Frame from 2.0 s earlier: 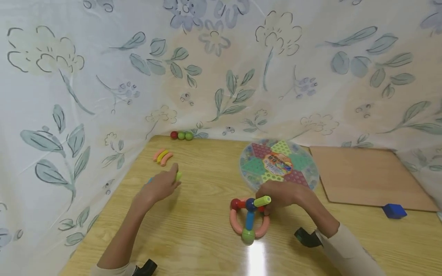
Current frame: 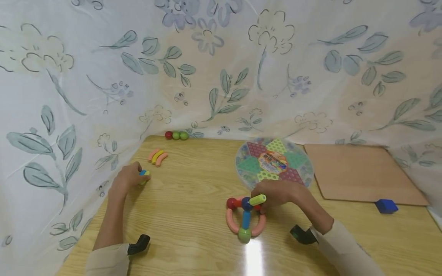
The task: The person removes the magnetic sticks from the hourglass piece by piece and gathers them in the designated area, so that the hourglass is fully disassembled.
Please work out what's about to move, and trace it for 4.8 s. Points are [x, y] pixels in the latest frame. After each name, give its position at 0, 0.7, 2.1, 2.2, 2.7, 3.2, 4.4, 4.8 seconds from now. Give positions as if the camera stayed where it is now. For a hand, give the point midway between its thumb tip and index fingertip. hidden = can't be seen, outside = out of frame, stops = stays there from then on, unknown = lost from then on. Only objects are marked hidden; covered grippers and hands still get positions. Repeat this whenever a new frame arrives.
lime green magnetic stick: [258, 200] [258, 200] [254, 195] [254, 195] [250, 184] [198, 159] [147, 179] [149, 179]
left hand: [145, 177] [148, 168] [254, 202] [253, 202] [249, 189] [199, 165] [148, 177] [152, 173]

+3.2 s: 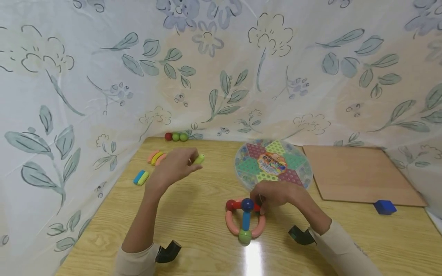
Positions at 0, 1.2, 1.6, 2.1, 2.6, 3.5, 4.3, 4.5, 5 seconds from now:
lime green magnetic stick: [198, 159] [146, 180] [149, 180] stops
dark blue magnetic ball: [247, 205] [247, 205] [247, 205] [247, 205] [248, 205] [247, 208] [244, 205] [241, 200] [210, 161]
left hand: [199, 166] [148, 178] [152, 175] [227, 182] [253, 216] [252, 218] [251, 216] [249, 212] [217, 163]

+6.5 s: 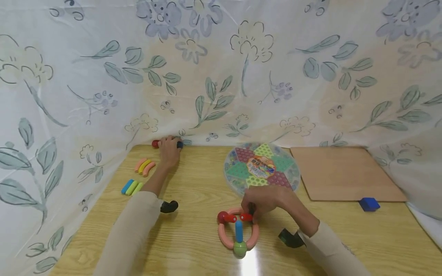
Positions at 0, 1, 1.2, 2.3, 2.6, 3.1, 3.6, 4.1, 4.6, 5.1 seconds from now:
red magnetic stick: [231, 219] [231, 219] [231, 219] [229, 215] [228, 214] [227, 213] [226, 211] [203, 191] [156, 183] [141, 189]
left hand: [182, 144] [191, 153] [213, 178] [228, 225] [227, 223] [226, 222] [225, 220] [202, 199] [156, 190] [144, 192]

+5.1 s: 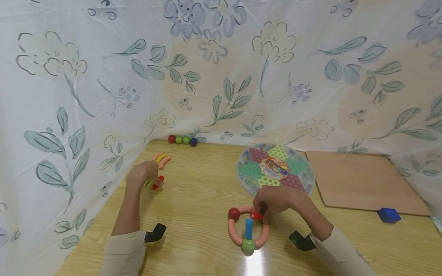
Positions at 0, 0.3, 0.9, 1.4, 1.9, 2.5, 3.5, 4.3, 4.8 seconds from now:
blue magnetic stick: [249, 228] [249, 228] [249, 228] [249, 228] [249, 228] [246, 221] [235, 202] [204, 172] [164, 183]
left hand: [160, 185] [161, 181] [163, 182] [186, 187] [233, 228] [243, 232] [234, 210] [204, 178] [166, 186]

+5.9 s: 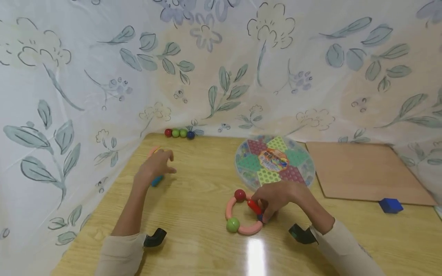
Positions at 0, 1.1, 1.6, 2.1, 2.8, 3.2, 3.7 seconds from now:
red magnetic stick: [255, 207] [252, 208] [252, 211] [236, 186] [220, 183] [208, 178] [180, 172]
left hand: [177, 169] [255, 214] [255, 215] [243, 193] [225, 185] [213, 182] [181, 176]

